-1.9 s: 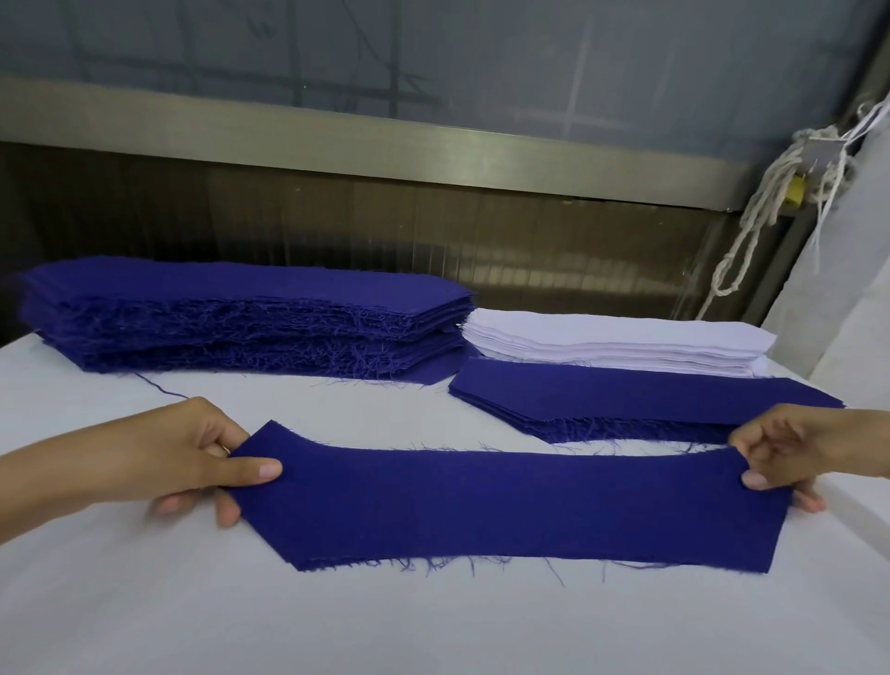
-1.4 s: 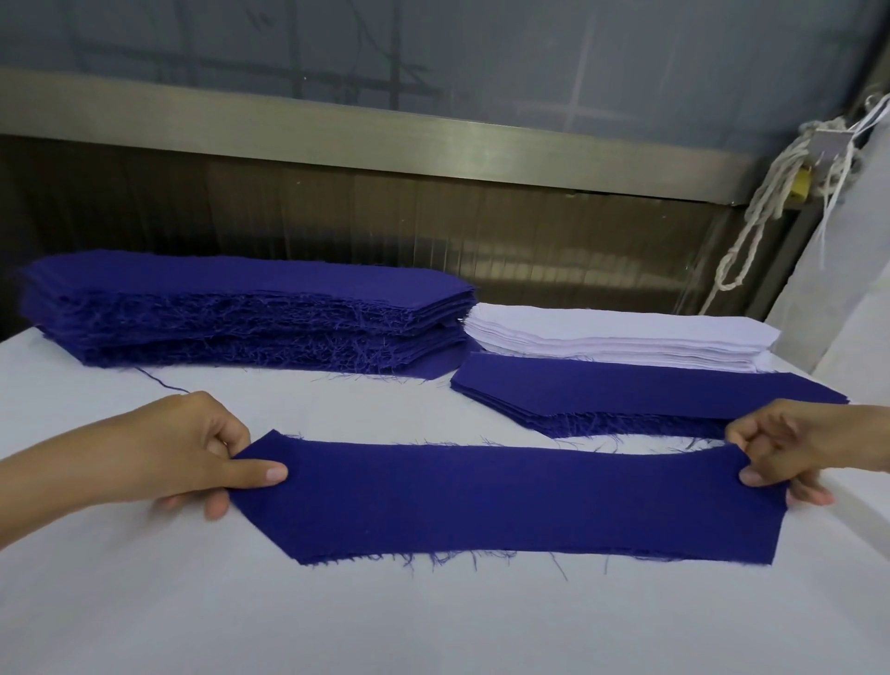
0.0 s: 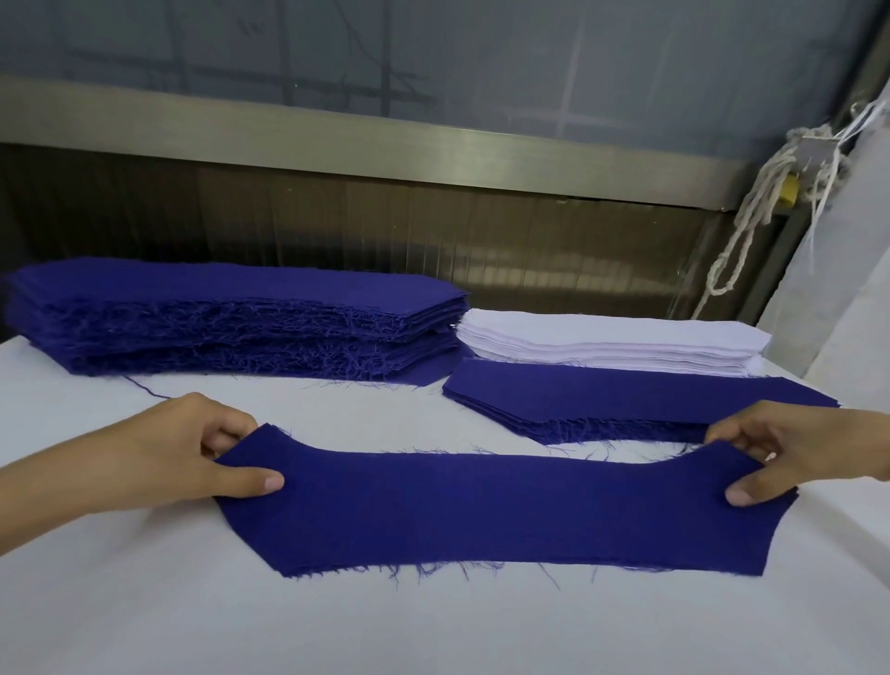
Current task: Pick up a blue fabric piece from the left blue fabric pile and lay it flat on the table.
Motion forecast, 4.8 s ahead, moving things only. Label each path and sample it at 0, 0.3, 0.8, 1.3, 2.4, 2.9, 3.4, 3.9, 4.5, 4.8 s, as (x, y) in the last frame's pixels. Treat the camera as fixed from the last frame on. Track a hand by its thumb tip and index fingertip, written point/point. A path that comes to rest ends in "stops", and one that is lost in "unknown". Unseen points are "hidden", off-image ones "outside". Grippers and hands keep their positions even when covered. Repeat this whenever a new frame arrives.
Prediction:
layered blue fabric set: (508, 508) (506, 503) (585, 386) (656, 374) (648, 387) (650, 389) (643, 380) stops
left hand: (278, 489)/(289, 467) (265, 473)/(273, 465) (367, 371)/(345, 400) (471, 358)/(465, 373) (474, 375)/(464, 388) (472, 373)/(460, 389) (438, 312)/(406, 345) (295, 259)/(296, 260) (244, 271)/(249, 260) (242, 274)/(257, 251)
right hand: (720, 489)/(691, 469) (729, 464)/(699, 452) (754, 364)/(746, 362) (811, 361)/(819, 371) (814, 389)/(811, 395) (816, 395)/(826, 390) (737, 345)/(728, 330) (485, 283)/(477, 286) (415, 275)/(423, 283) (425, 272)/(432, 263)

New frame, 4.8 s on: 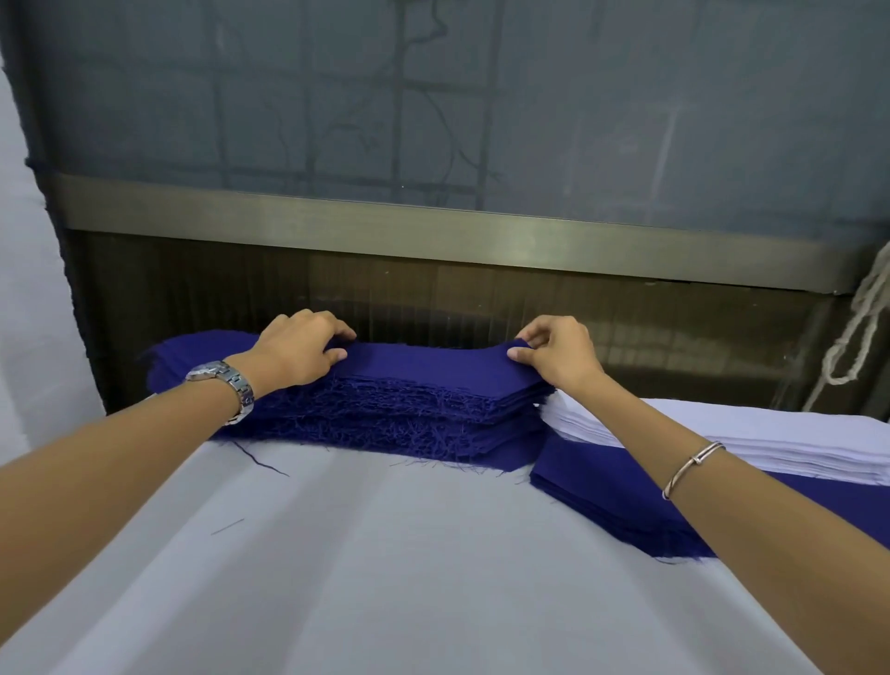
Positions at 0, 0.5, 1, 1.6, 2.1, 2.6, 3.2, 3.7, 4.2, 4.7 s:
blue fabric piece: (362, 362) (364, 354) (366, 353) (370, 331) (507, 444) (614, 629) (630, 636) (641, 640) (632, 652) (632, 652)
left hand: (340, 349)/(353, 327) (340, 347)/(362, 315) (342, 348)/(365, 315) (249, 294)/(251, 286) (330, 376)/(341, 388) (389, 542)/(356, 555) (381, 552)/(369, 513) (407, 561)/(399, 564) (483, 515)/(481, 510) (584, 383)/(593, 374)
right hand: (509, 351)/(516, 342) (517, 332)/(523, 344) (524, 326)/(521, 316) (571, 302)/(565, 302) (755, 427)/(746, 433) (841, 582)/(852, 589) (826, 592)/(821, 584) (859, 604)/(870, 595) outside outside

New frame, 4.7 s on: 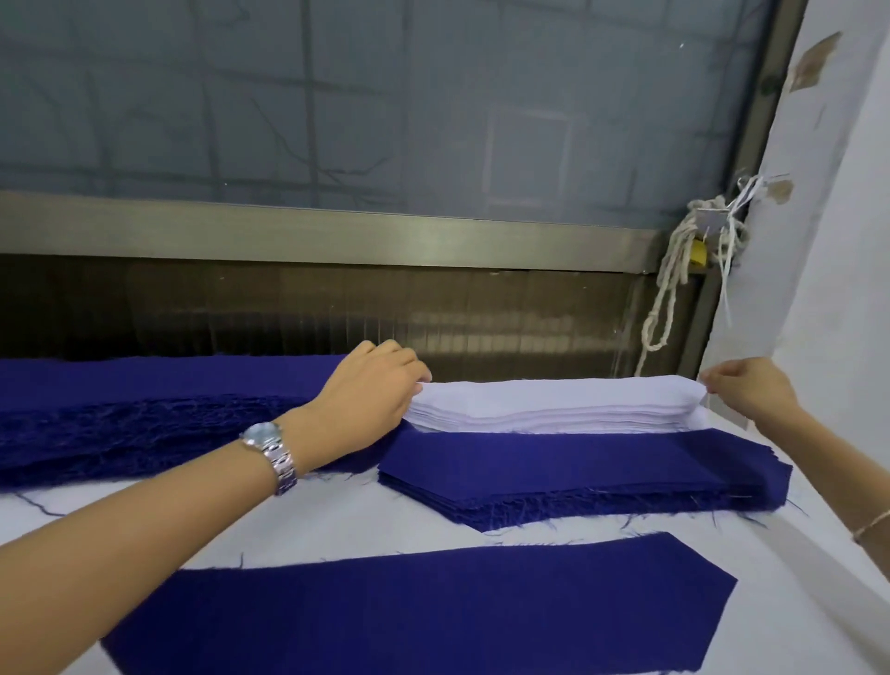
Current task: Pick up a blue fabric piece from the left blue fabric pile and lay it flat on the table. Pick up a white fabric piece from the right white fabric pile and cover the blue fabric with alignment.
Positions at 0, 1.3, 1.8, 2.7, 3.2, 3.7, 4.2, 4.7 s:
white fabric piece: (559, 394) (561, 389) (564, 373) (432, 528) (443, 604) (443, 610) stops
left hand: (425, 375)/(438, 365) (444, 384)/(455, 361) (442, 341)/(436, 341) (197, 522)/(203, 532) (190, 599)/(167, 617) (188, 609)/(175, 625) (196, 620)/(175, 631) (194, 626)/(173, 630)
right hand: (707, 379)/(702, 388) (698, 374)/(691, 371) (703, 363)/(703, 358) (643, 474)/(649, 482) (648, 537)/(652, 547) (641, 539)/(638, 550) stops

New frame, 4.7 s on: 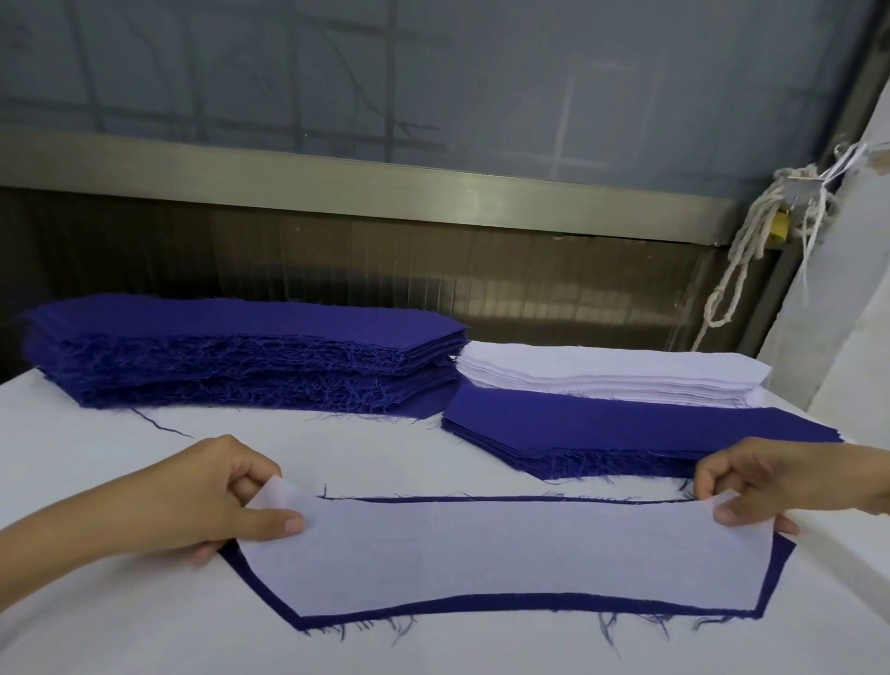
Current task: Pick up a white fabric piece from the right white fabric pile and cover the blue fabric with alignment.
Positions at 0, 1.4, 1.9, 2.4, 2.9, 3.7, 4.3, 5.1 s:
white fabric piece: (615, 363) (615, 363) (615, 363) (615, 363) (613, 358) (617, 356) (626, 341) (527, 466)
left hand: (304, 524)/(276, 531) (281, 506)/(220, 518) (407, 392)/(403, 393) (509, 323)/(516, 324) (512, 347)/(499, 346) (507, 351)/(516, 334) (504, 298)/(491, 306) (336, 437)/(331, 456)
right hand: (695, 503)/(691, 507) (728, 512)/(739, 507) (719, 385)/(725, 399) (762, 356)/(755, 369) (741, 361)/(750, 378) (750, 360)/(759, 355) (781, 349)/(781, 341) (741, 453)/(754, 463)

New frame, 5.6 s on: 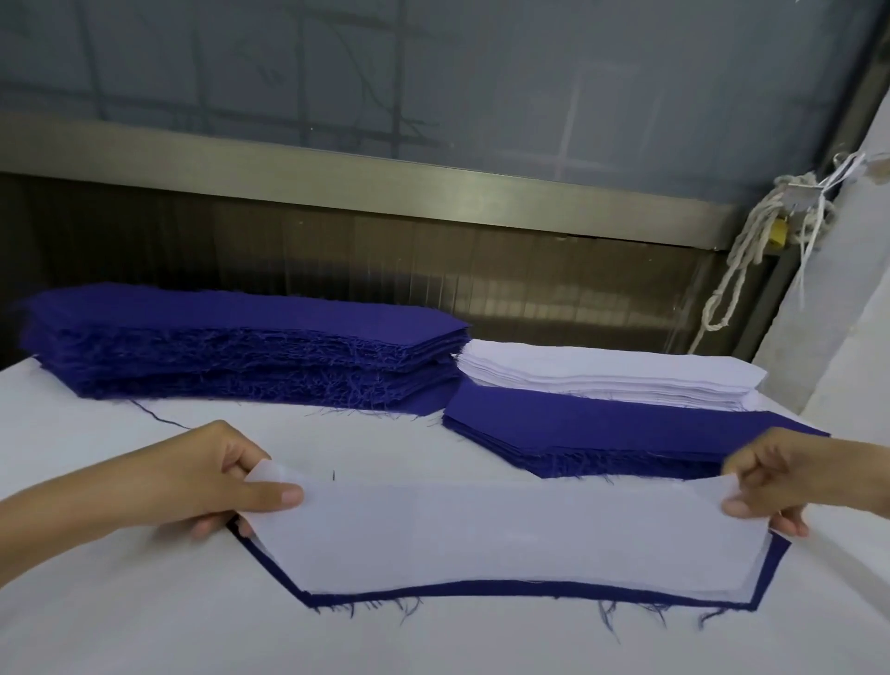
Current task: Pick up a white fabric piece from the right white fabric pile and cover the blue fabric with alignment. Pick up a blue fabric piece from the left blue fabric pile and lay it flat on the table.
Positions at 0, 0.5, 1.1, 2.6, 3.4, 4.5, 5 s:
blue fabric piece: (253, 312) (253, 312) (253, 312) (253, 312) (253, 312) (279, 315) (282, 314)
left hand: (305, 487)/(292, 513) (304, 494)/(270, 506) (312, 509)/(218, 504) (214, 320)/(209, 321) (141, 304)/(146, 298) (144, 304)/(151, 296) (144, 306)/(147, 279)
right hand: (723, 507)/(737, 509) (719, 512)/(725, 512) (706, 514)/(699, 508) (572, 393)/(571, 407) (434, 311)/(443, 325) (428, 308)/(430, 315) (418, 305)/(412, 293)

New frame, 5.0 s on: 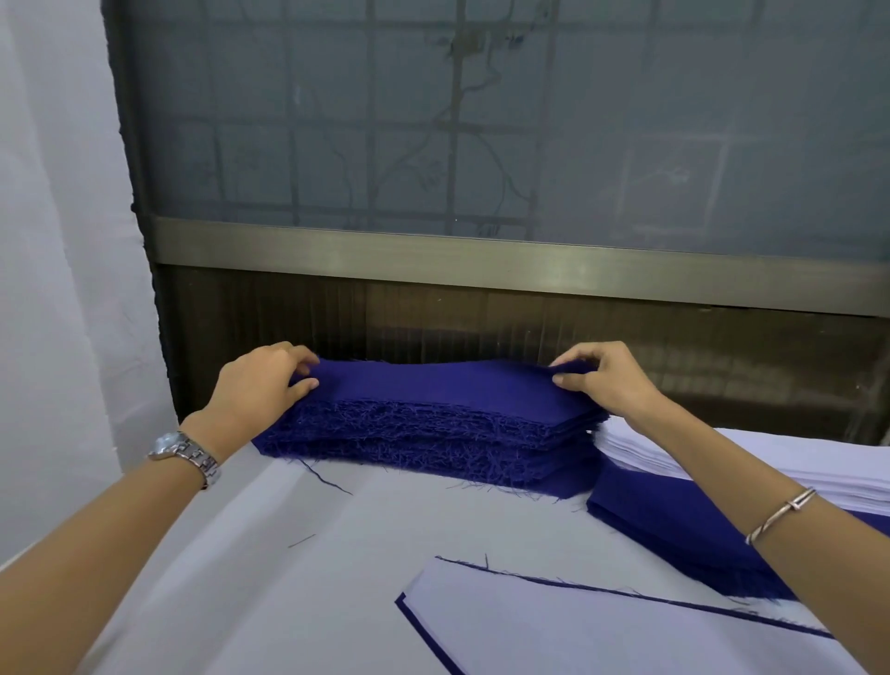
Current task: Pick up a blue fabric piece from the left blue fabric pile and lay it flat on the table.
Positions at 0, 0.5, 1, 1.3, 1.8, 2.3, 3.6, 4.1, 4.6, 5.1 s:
blue fabric piece: (424, 384) (423, 387) (436, 365) (516, 387) (673, 562) (712, 664) outside stops
left hand: (316, 376)/(318, 352) (309, 374)/(310, 339) (298, 304)/(293, 298) (365, 324)/(365, 326) (454, 478)/(450, 496) (464, 563)/(450, 582) (464, 588)/(428, 603) (454, 587)/(414, 582) (445, 591)/(408, 584) (446, 604)/(400, 576)
right hand: (553, 379)/(549, 367) (567, 395)/(562, 388) (617, 357)/(610, 357) (722, 392)/(721, 396) outside outside outside outside outside outside

